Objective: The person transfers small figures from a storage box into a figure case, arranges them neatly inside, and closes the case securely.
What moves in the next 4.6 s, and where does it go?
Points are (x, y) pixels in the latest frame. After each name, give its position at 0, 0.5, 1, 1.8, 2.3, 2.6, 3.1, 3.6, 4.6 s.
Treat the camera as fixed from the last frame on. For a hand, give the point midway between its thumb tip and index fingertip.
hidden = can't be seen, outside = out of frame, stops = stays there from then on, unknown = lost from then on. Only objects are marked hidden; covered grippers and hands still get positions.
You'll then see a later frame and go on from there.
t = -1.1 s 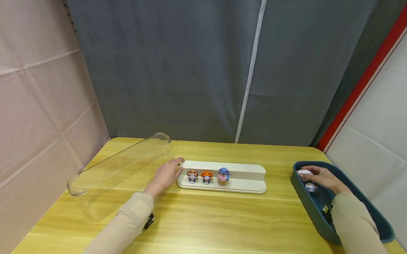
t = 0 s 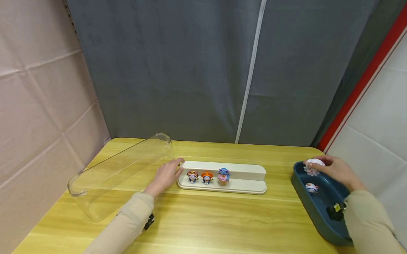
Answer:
round pink and white figure: (314, 167) (308, 157) (288, 157) (257, 169) (246, 176) (243, 179) stops
right hand: (315, 163) (310, 154) (289, 154) (256, 167) (245, 175) (241, 177) (240, 178) (241, 178) (275, 153)

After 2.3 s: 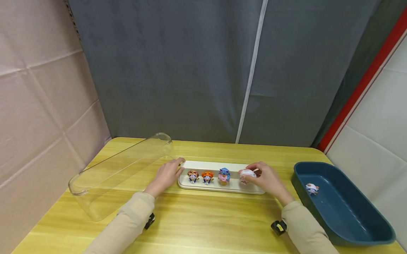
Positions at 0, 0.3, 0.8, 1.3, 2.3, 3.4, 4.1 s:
right hand: (245, 175) (241, 177) (240, 178) (241, 178) (276, 153) (310, 168) (310, 182)

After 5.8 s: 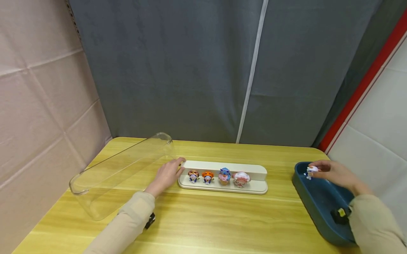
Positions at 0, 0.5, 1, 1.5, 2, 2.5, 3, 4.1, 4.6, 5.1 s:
small white and blue figure: (312, 171) (290, 164) (265, 174) (258, 180) stops
left hand: (185, 166) (185, 166) (185, 166) (185, 166) (185, 166) (185, 166) (184, 166) (149, 148) (138, 155) (138, 157)
right hand: (312, 171) (289, 162) (266, 175) (258, 181) (255, 183) (255, 183) (264, 176) (265, 191) stops

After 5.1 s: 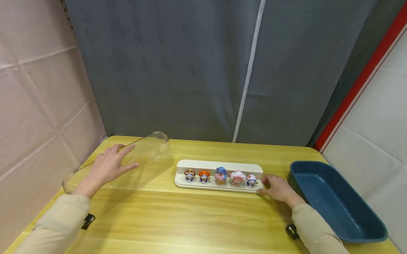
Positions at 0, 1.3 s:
clear plastic case cover: (119, 172) (166, 130)
left hand: (134, 156) (177, 122)

